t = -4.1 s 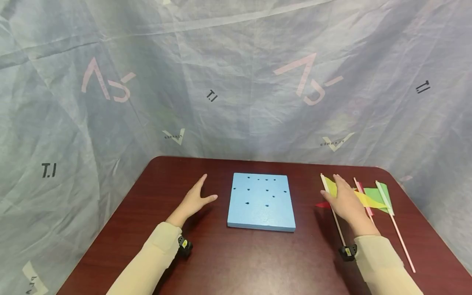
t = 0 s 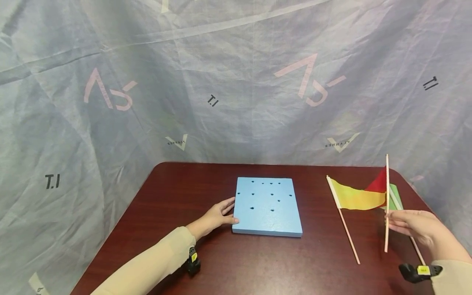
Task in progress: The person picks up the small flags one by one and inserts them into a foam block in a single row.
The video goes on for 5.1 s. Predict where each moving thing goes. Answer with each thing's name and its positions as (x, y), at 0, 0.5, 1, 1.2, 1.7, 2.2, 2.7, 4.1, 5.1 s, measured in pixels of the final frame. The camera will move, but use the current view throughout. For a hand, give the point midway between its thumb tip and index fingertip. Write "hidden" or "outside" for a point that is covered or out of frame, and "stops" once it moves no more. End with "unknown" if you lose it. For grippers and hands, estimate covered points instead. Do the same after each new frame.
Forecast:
red flag on a stick: hidden (383, 177) (375, 161) (372, 154) (363, 141) (345, 138) (335, 141) (292, 145) (284, 146)

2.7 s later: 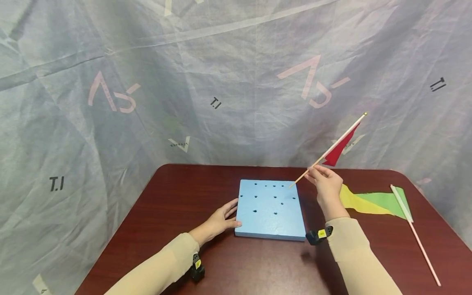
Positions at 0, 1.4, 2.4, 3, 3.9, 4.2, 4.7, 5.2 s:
red flag on a stick: (340, 143) (295, 147) (287, 148) stops
right hand: (311, 166) (286, 173) (284, 176) (294, 177) (311, 181) (321, 184) (335, 190) (339, 203)

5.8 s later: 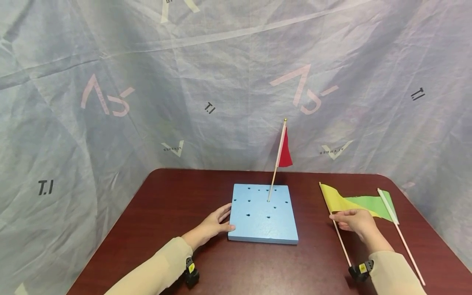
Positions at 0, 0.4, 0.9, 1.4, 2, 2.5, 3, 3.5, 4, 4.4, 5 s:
yellow flag on a stick: (334, 202) (334, 202) (337, 204) (338, 205) (342, 207) (333, 205) (331, 199) (330, 182) (318, 168) (299, 157) (276, 149)
right hand: (335, 218) (335, 225) (333, 227) (335, 229) (339, 226) (335, 224) (329, 218) (323, 203) (316, 190) (304, 182) (283, 173)

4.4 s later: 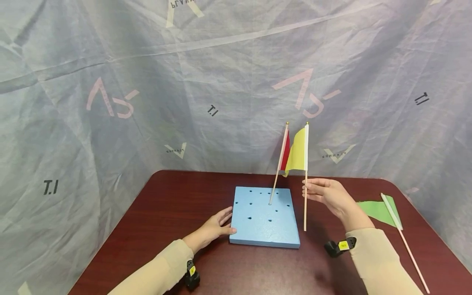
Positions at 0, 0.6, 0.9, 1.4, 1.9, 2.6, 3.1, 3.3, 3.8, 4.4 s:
yellow flag on a stick: (301, 158) (283, 151) (276, 149) (265, 142) (263, 139) (253, 144) (249, 148) (246, 149) (246, 150) (241, 154)
right hand: (306, 185) (285, 176) (278, 172) (269, 167) (264, 163) (256, 168) (253, 170) (251, 171) (251, 172) (250, 175)

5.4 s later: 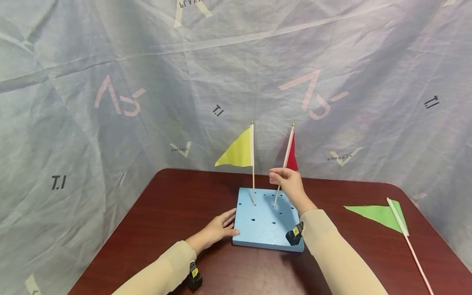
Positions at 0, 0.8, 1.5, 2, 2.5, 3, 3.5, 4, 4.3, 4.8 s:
right hand: (271, 173) (294, 174) (323, 179) (339, 180) (352, 190) (372, 202) (387, 216) unknown

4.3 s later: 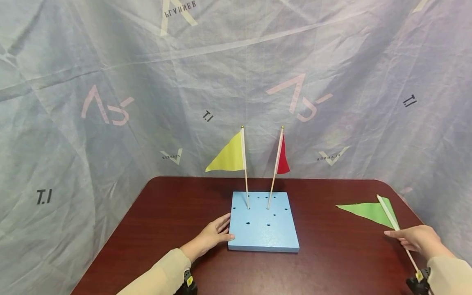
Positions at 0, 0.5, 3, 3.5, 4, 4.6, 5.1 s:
green flag on a stick: (384, 216) (384, 214) hidden hidden (353, 176) (340, 170) (326, 163)
right hand: (398, 236) (405, 245) unknown

